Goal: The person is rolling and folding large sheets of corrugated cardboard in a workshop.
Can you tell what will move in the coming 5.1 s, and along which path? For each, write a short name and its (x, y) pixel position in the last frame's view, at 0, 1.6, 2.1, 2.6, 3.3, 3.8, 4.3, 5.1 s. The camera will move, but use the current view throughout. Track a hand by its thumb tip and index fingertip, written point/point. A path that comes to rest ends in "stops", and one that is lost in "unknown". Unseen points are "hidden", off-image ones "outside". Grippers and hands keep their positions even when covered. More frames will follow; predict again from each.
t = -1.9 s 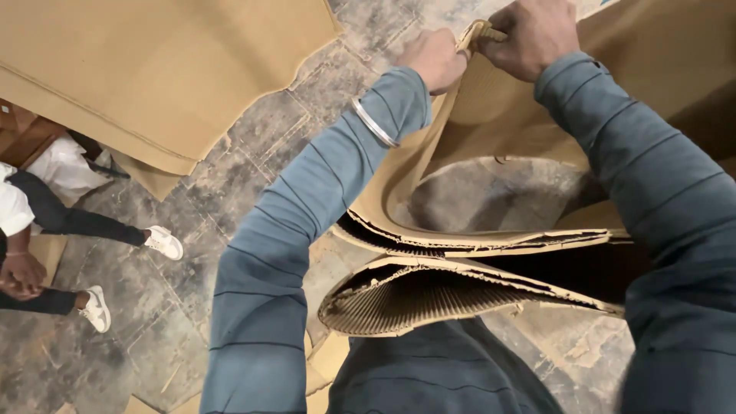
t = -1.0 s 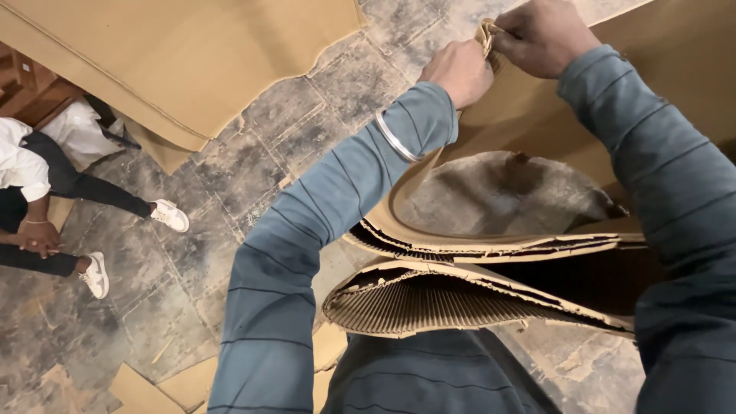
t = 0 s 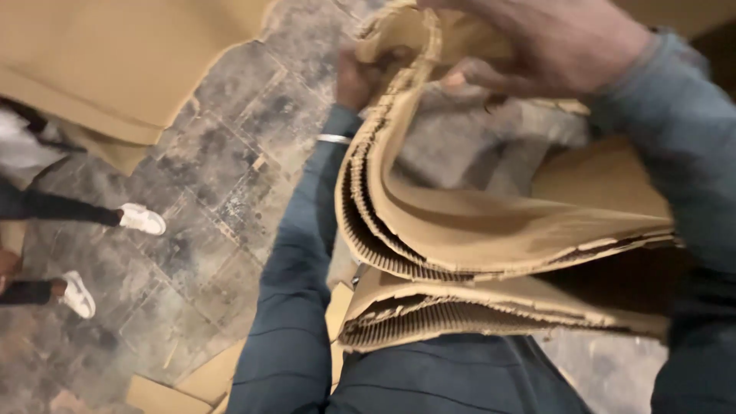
large folded corrugated cardboard sheet: (449, 230) (465, 80) (526, 54) (470, 34) (434, 84) (476, 51) (514, 22) outside
left hand: (397, 58)/(395, 48) (210, 81)/(166, 58) (334, 109)/(323, 92) (343, 119)/(313, 85) (244, 165)/(227, 159) unknown

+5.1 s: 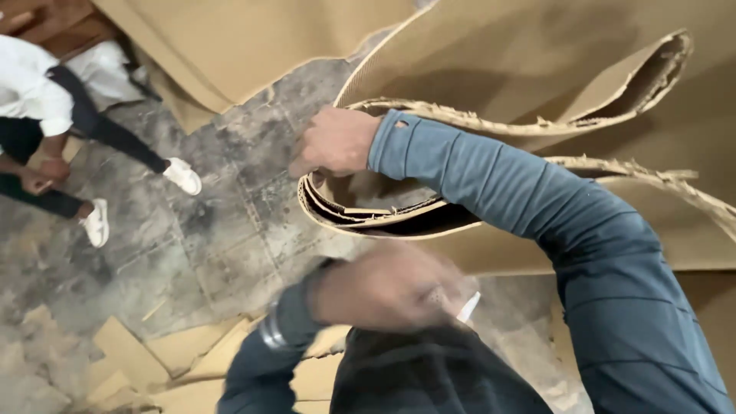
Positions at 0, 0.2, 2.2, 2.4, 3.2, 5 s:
large folded corrugated cardboard sheet: (506, 127) (454, 215) (398, 246) (410, 257) (450, 172) (465, 225)
left hand: (434, 299)/(452, 276) (310, 167)/(264, 125) (285, 255)/(284, 250) (305, 263)/(303, 261) (532, 303)/(531, 296) (330, 29)/(315, 20)
right hand: (322, 170)/(307, 169) (295, 165)/(291, 158) unknown

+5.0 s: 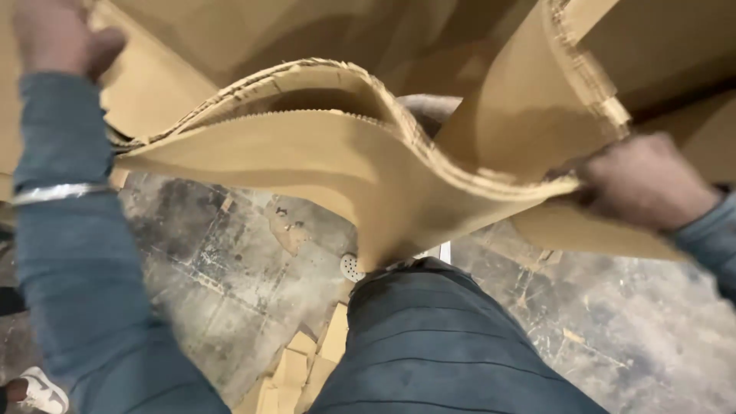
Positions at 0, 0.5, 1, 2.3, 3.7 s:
large folded corrugated cardboard sheet: (368, 155) (325, 133) (325, 145) (258, 219) (235, 224)
left hand: (106, 42)/(80, 41) (19, 185)/(10, 202) (98, 170)/(87, 176) (179, 235)/(145, 223) (182, 363)/(177, 366)

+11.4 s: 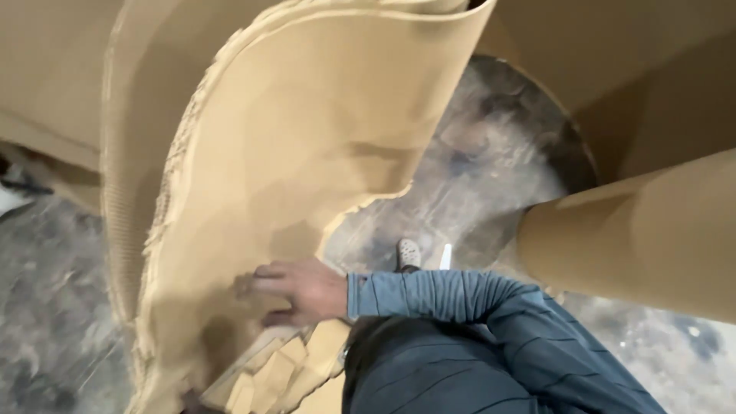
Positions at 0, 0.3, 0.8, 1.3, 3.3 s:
large folded corrugated cardboard sheet: (287, 149) (320, 140) (248, 168) (260, 181) (456, 280)
right hand: (268, 322)/(249, 290) (239, 357)/(233, 283) (232, 339)/(253, 267) (284, 279)/(287, 259) unknown

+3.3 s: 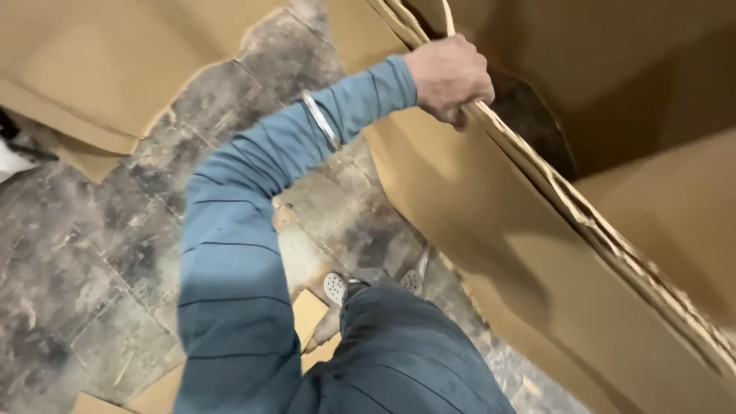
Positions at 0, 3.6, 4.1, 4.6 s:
large folded corrugated cardboard sheet: (529, 219) (342, 166) (322, 143) (286, 149)
left hand: (458, 128)/(465, 101) (101, 236)/(91, 229) (121, 227)/(120, 209) (150, 203)/(144, 212)

